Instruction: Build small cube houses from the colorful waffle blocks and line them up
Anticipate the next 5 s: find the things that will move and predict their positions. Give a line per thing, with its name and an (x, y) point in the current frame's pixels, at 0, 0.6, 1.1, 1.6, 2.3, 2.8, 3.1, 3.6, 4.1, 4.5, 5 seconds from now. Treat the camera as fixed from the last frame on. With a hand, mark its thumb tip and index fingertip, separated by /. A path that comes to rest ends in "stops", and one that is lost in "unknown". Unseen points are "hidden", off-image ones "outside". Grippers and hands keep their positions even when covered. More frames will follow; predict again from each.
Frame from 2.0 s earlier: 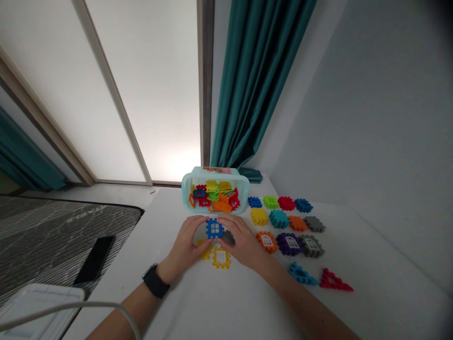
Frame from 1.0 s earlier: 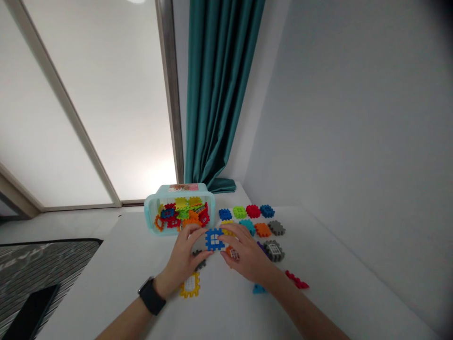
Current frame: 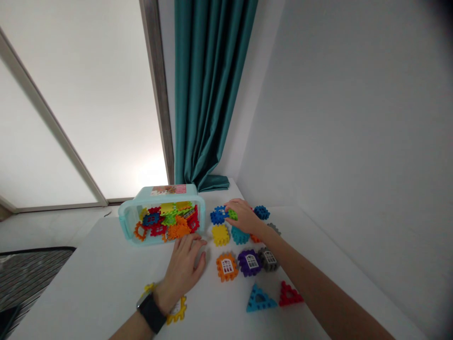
yellow waffle block with white window: (176, 309) (176, 309) (176, 309) (176, 309) (176, 309) (176, 309) (176, 309) (176, 309) (172, 305) (173, 286) (173, 284)
solid yellow waffle block: (150, 291) (150, 291) (150, 291) (150, 291) (150, 291) (150, 291) (150, 291) (150, 291) (148, 301) (153, 274) (152, 274)
solid gray waffle block: (184, 276) (184, 276) (184, 276) (184, 276) (184, 276) (184, 276) (184, 276) (184, 276) (175, 279) (173, 275) (167, 281)
left hand: (200, 254)/(208, 247) (200, 254)/(208, 248) (200, 254)/(208, 249) (201, 254)/(208, 248) (200, 255)/(208, 248) (199, 253)/(207, 245) (190, 249)/(197, 244) (166, 312)/(171, 281) (141, 320)/(158, 287) (156, 283)/(158, 264) (154, 281)/(158, 264)
right hand: (227, 219)/(226, 215) (224, 221)/(221, 216) (223, 222)/(221, 216) (223, 222)/(220, 215) (225, 217)/(221, 213) (224, 228)/(219, 225) (216, 239)/(211, 239) (184, 269)/(179, 269) (173, 316)/(164, 293) (177, 281)/(170, 267) (178, 291)/(175, 287)

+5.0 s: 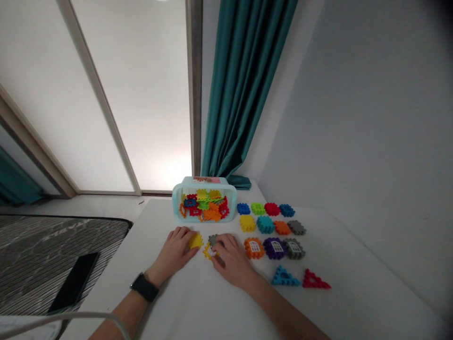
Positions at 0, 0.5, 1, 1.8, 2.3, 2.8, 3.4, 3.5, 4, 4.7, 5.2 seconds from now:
yellow waffle block with white window: (211, 252) (211, 253) (210, 254) (211, 246) (214, 248) (213, 243) (214, 247) (215, 247) (216, 247) (214, 249) (211, 248)
left hand: (196, 248)/(198, 236) (197, 252)/(201, 240) (195, 252)/(201, 239) (210, 250)/(210, 243) (209, 259)/(210, 240) (207, 254)/(206, 232) (210, 257)/(210, 240) (209, 252)/(211, 247) (211, 250)/(212, 248) (210, 247)/(214, 251) (212, 260)/(212, 240)
right hand: (215, 257)/(213, 254) (214, 261)/(216, 254) (214, 260)/(214, 253) (215, 253)/(216, 257) (219, 247)/(221, 257) (225, 255)/(221, 240) (224, 254)/(219, 248) (224, 251)/(220, 250) (222, 247)/(219, 248) (221, 249)/(219, 250) (224, 254)/(216, 247)

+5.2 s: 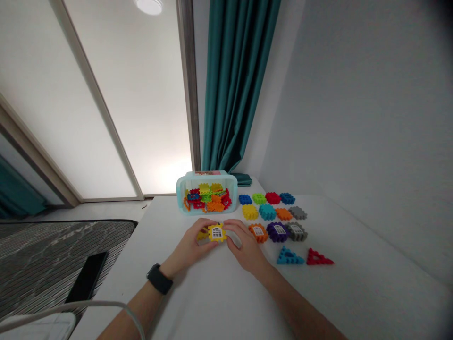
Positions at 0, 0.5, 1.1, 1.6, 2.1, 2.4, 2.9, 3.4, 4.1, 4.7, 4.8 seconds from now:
yellow waffle block with white window: (217, 232) (218, 235) (224, 230) (287, 223) (316, 232) stops
left hand: (218, 242)/(217, 225) (219, 245)/(219, 226) (221, 239)/(222, 225) (255, 236)/(263, 226) (256, 238)/(264, 232) (252, 238)/(259, 231) (252, 238)/(260, 231) (254, 238)/(262, 231) (219, 230)/(224, 228) (201, 240)/(204, 229) (201, 238)/(204, 228)
right hand: (229, 238)/(221, 231) (224, 243)/(218, 229) (229, 239)/(223, 225) (293, 234)/(285, 223) (322, 239)/(314, 231) (319, 238)/(310, 233) (320, 238)/(312, 234) (325, 235)/(315, 230) (262, 229)/(252, 224) (217, 243)/(209, 230) (217, 242)/(209, 229)

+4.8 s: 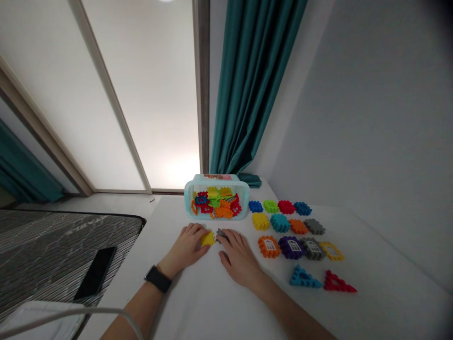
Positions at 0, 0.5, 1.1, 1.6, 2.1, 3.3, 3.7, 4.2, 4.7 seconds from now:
solid yellow waffle block: (207, 239) (208, 234) (218, 242) (219, 240) (219, 239) (225, 249) (224, 241) (223, 248) (226, 238)
left hand: (207, 247)/(211, 236) (207, 242)/(208, 230) (215, 251)/(217, 241) (214, 250)/(212, 228) (213, 248)/(213, 230) (222, 261)/(220, 240) (213, 248)/(217, 238) (217, 259)/(223, 239) (216, 248)/(218, 237)
right hand: (224, 253)/(216, 238) (225, 252)/(217, 237) (228, 252)/(222, 245) (230, 251)/(225, 245) (231, 251)/(226, 239) (232, 242)/(229, 237) (233, 241)/(238, 243) (228, 245)/(231, 230) (233, 240)/(235, 238)

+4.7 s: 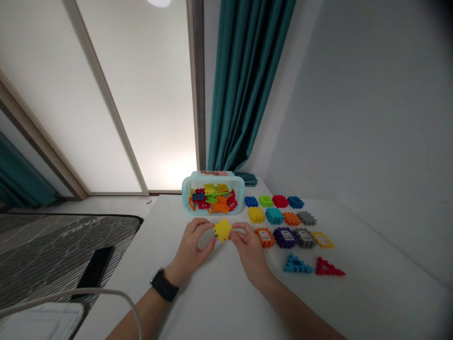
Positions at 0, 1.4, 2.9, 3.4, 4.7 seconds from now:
solid yellow waffle block: (223, 230) (220, 233) (254, 209) (257, 206) (251, 211)
left hand: (213, 239)/(215, 228) (213, 244)/(214, 226) (245, 218)/(249, 212) (249, 218)/(247, 206) (248, 205)/(242, 203)
right hand: (230, 230)/(232, 229) (227, 243)/(221, 232) (261, 214)/(255, 205) (264, 212)/(257, 203) (256, 217)/(248, 212)

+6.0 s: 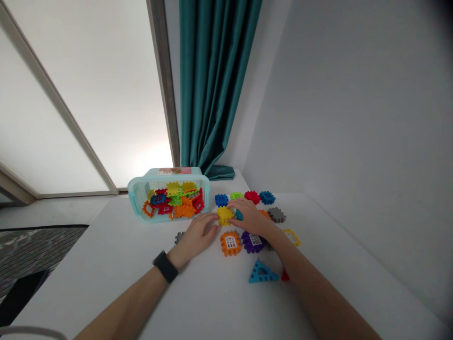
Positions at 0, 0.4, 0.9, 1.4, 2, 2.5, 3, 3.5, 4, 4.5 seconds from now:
solid gray waffle block: (180, 238) (180, 238) (180, 238) (180, 238) (180, 238) (180, 238) (180, 238) (180, 238) (179, 251) (179, 265)
handful of orange, yellow and red waffle blocks: (184, 208) (184, 208) (184, 208) (184, 208) (184, 208) (183, 209) (181, 223) (177, 229) (168, 241) (174, 244)
left hand: (216, 227)/(222, 221) (216, 227)/(222, 223) (210, 221)/(216, 221) (183, 217)/(188, 216) (138, 234)/(143, 225) (137, 233)/(133, 210) (138, 234)/(133, 211) (139, 234)/(133, 210) (132, 233)/(134, 215) (160, 247)/(165, 225)
right hand: (230, 220)/(227, 210) (229, 219)/(227, 211) (230, 216)/(225, 206) (217, 221)/(212, 214) (189, 226)/(177, 221) (179, 204)/(180, 195) (173, 216)/(172, 206) (164, 226)/(165, 212) (158, 261)/(155, 234) (174, 271)/(166, 248)

